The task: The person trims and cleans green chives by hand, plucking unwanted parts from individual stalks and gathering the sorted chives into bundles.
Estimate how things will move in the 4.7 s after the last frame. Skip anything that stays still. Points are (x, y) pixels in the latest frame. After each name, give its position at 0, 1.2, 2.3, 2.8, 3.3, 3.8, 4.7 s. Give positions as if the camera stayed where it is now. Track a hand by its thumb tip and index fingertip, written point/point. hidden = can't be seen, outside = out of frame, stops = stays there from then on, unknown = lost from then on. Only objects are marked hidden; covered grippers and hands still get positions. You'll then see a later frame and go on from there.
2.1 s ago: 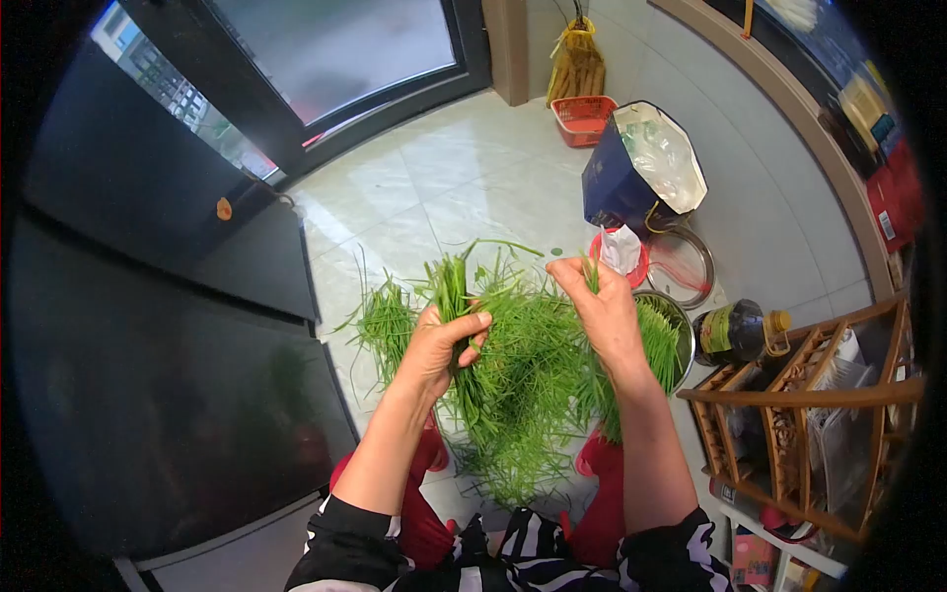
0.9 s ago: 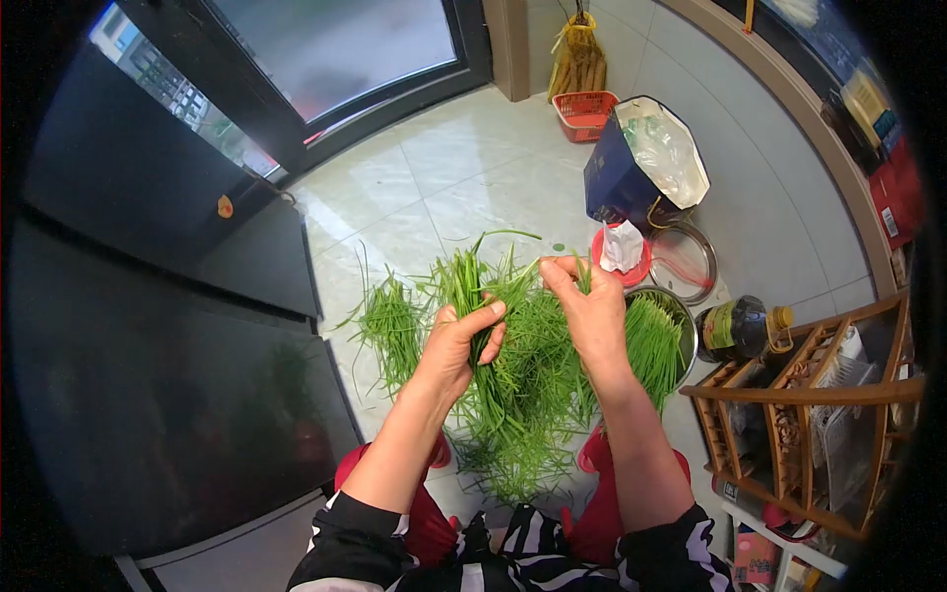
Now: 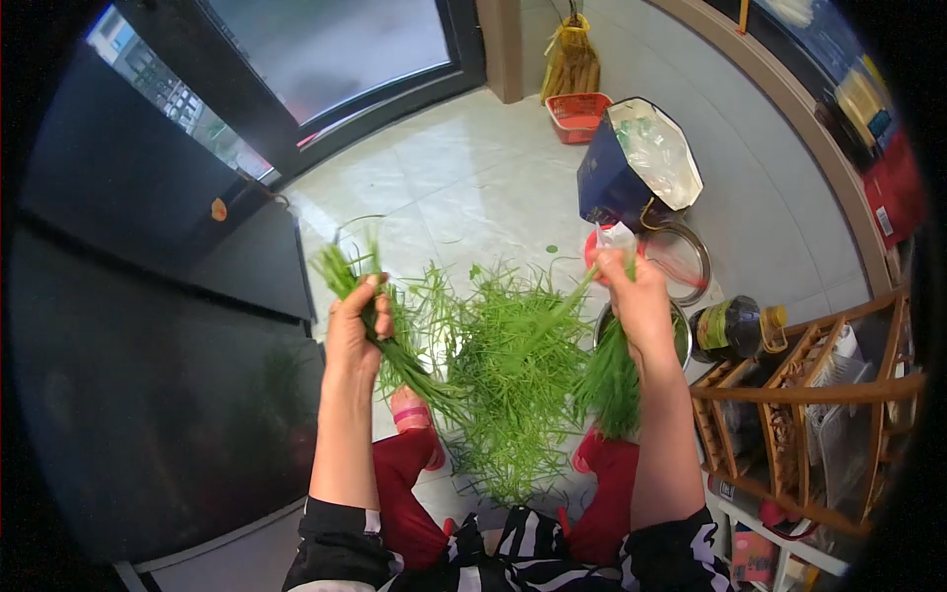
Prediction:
bunch of green chives: (379, 334) (384, 330) (456, 346) (380, 333) (463, 343) (482, 358) (485, 345)
bunch of green chives: (616, 343) (609, 341) (588, 345) (607, 343) (575, 356) (567, 367) (580, 347)
left hand: (372, 278)/(383, 278) (375, 275)/(372, 279) (485, 311)/(478, 309) (373, 275)/(375, 283) (490, 300)/(485, 305) (521, 320)/(517, 320) (508, 317)/(508, 320)
right hand: (607, 254)/(597, 255) (608, 242)/(596, 252) (566, 258)/(563, 265) (597, 246)/(593, 256) (528, 285)/(531, 294) (522, 292)/(526, 308) (540, 273)/(538, 280)

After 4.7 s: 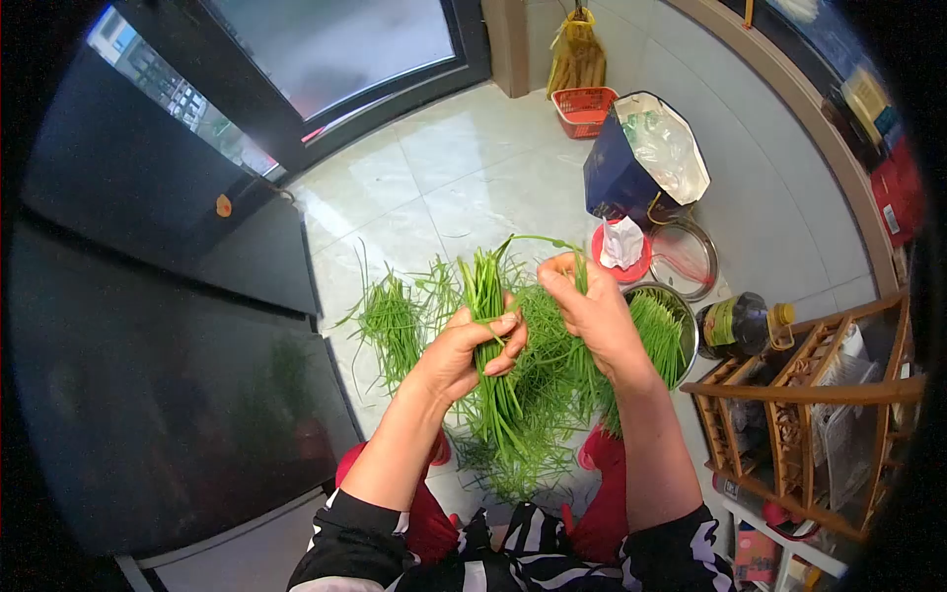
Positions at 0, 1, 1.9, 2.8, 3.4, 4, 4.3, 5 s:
bunch of green chives: (490, 340) (492, 330) (479, 345) (479, 344) (370, 322) (479, 332) (485, 338) (480, 341)
bunch of green chives: (586, 343) (576, 348) (590, 351) (572, 349) (622, 335) (580, 350) (587, 347) (584, 335)
left hand: (513, 313)/(513, 316) (527, 335)/(520, 334) (503, 315)/(507, 312) (499, 300)/(509, 293) (358, 268)/(357, 265) (518, 311)/(513, 303) (518, 315)/(509, 309) (509, 309)/(507, 315)
right hand: (546, 267)/(544, 275) (534, 277)/(527, 284) (542, 281)/(539, 279) (537, 276)/(537, 280) (619, 241)/(614, 246) (542, 277)/(544, 282) (568, 263)/(564, 273) (574, 257)/(567, 284)

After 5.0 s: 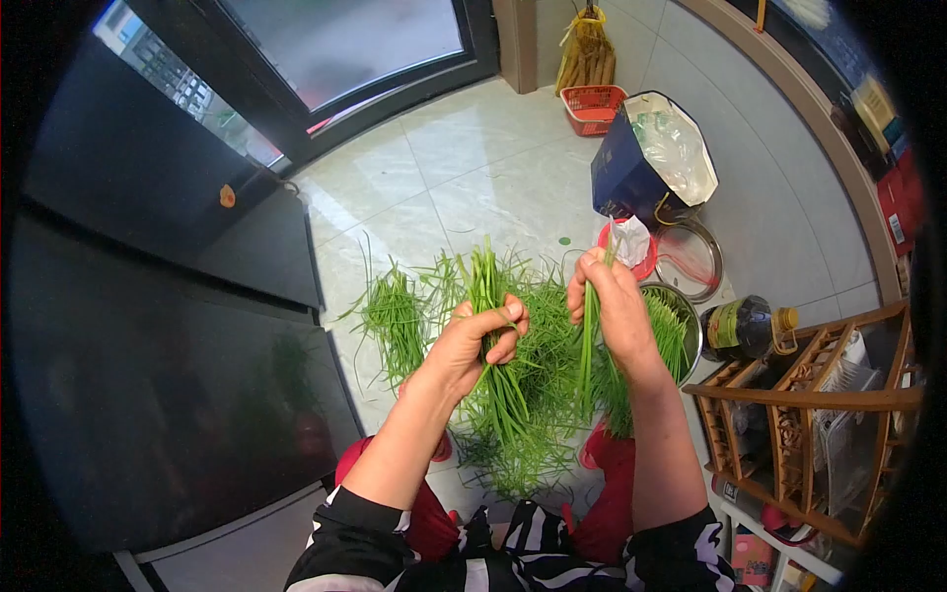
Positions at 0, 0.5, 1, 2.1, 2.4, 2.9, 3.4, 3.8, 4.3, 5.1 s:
bunch of green chives: (490, 337) (515, 341) (480, 328) (480, 330) (482, 331) (485, 336) (422, 331) (397, 327) (481, 338) (382, 323)
bunch of green chives: (595, 334) (585, 345) (606, 339) (583, 354) (590, 356) (583, 358) (629, 332) (629, 329) (582, 344) (623, 334)
left hand: (520, 306)/(518, 312) (546, 328)/(539, 331) (519, 311)/(513, 315) (516, 300)/(508, 308) (518, 301)/(511, 306) (522, 307)/(516, 308) (454, 294)/(453, 288) (409, 271)/(409, 274) (495, 312)/(508, 315) (356, 260)/(375, 269)
right hand: (587, 255)/(578, 282) (543, 277)/(547, 281) (598, 255)/(593, 262) (537, 293)/(535, 290) (541, 296)/(542, 291) (534, 293)/(534, 292) (646, 236)/(632, 245) (657, 234)/(643, 245) (549, 267)/(551, 281) (635, 240)/(624, 241)

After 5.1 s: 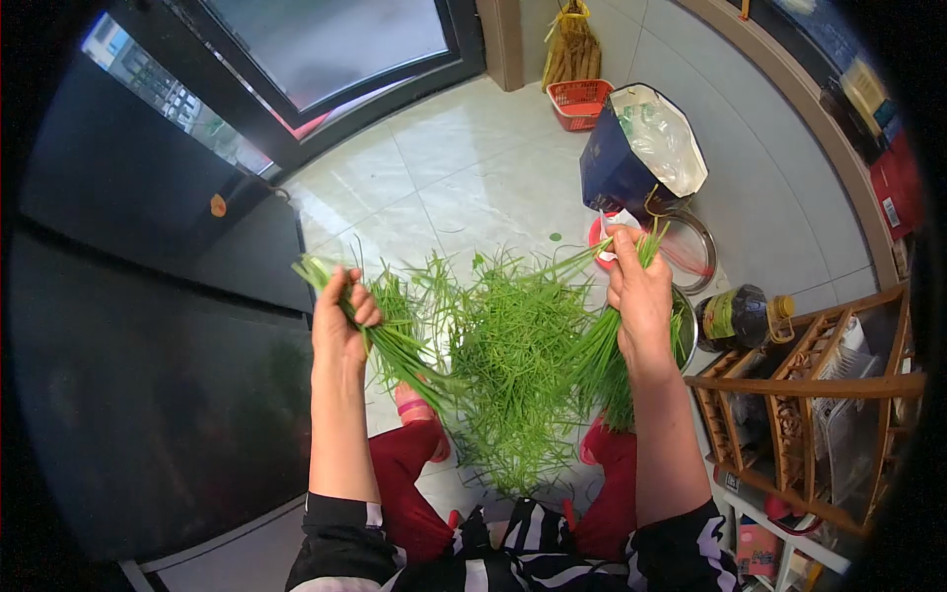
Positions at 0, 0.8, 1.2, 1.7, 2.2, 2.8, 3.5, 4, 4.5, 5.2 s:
bunch of green chives: (370, 326) (461, 333) (454, 329) (461, 322) (461, 336) (468, 338) (470, 337) (488, 340) (426, 331) (469, 334)
bunch of green chives: (611, 329) (564, 343) (580, 342) (569, 348) (569, 346) (570, 352) (555, 354) (561, 343) (597, 327) (558, 347)
left hand: (342, 264)/(361, 272) (499, 311)/(494, 313) (489, 299)/(482, 304) (497, 304)/(490, 304) (491, 307)/(489, 312) (497, 305)/(501, 314) (498, 306)/(502, 316) (523, 324)/(516, 342) (441, 278)/(452, 294) (501, 303)/(509, 304)
right hand: (620, 233)/(608, 234) (519, 275)/(520, 281) (547, 271)/(552, 287) (515, 290)/(527, 295) (522, 276)/(526, 282) (525, 279)/(527, 291) (503, 292)/(503, 308) (528, 268)/(523, 274) (600, 234)/(593, 246) (515, 278)/(510, 290)

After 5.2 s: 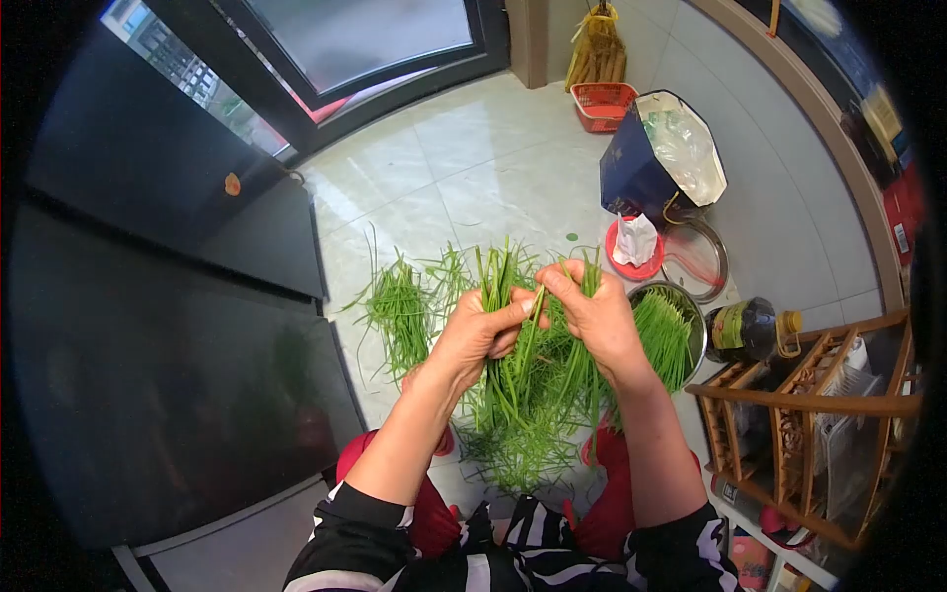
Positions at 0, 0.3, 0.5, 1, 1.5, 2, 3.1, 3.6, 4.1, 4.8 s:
bunch of green chives: (497, 329) (495, 330) (496, 330) (495, 305) (471, 300) (459, 314) (523, 340) (489, 332) (400, 302) (509, 341)
bunch of green chives: (586, 346) (590, 351) (598, 354) (585, 355) (613, 355) (619, 357) (585, 344) (602, 345) (627, 342) (615, 352)
left hand: (532, 299)/(538, 301) (526, 302)/(526, 311) (524, 301)/(524, 313) (521, 294)/(519, 296) (501, 284)/(501, 288) (488, 279)/(487, 282) (555, 316)/(559, 316) (498, 272)/(501, 285) (413, 248)/(414, 273) (542, 306)/(538, 315)
right hand: (548, 275)/(541, 286) (540, 287)/(537, 295) (544, 295)/(547, 300) (534, 298)/(543, 301) (574, 282)/(584, 289) (585, 291)/(601, 296) (545, 285)/(551, 291) (565, 273)/(564, 282) (597, 266)/(589, 266) (595, 256)/(593, 277)

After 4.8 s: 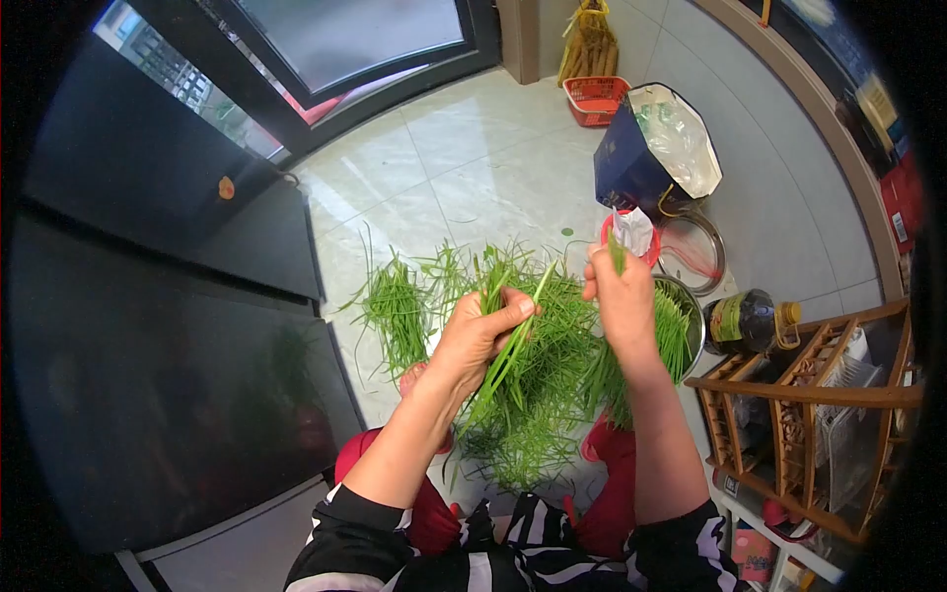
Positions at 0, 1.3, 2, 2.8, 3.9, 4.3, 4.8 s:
bunch of green chives: (500, 337) (505, 344) (502, 333) (442, 310) (496, 321) (495, 331) (490, 331)
bunch of green chives: (608, 346) (598, 347) (565, 329) (601, 339) (574, 346) (591, 348) (595, 344)
left hand: (533, 301)/(530, 310) (531, 301)/(542, 321) (514, 304)/(527, 299) (414, 257)/(427, 264) (534, 304)/(526, 306) (532, 307)/(522, 312) (526, 305)/(517, 310)
right hand: (586, 250)/(585, 271) (565, 256)/(568, 266) (561, 259)/(554, 280) (580, 255)/(578, 270) (532, 278)/(536, 294) (556, 263)/(560, 282) (566, 259)/(569, 266)

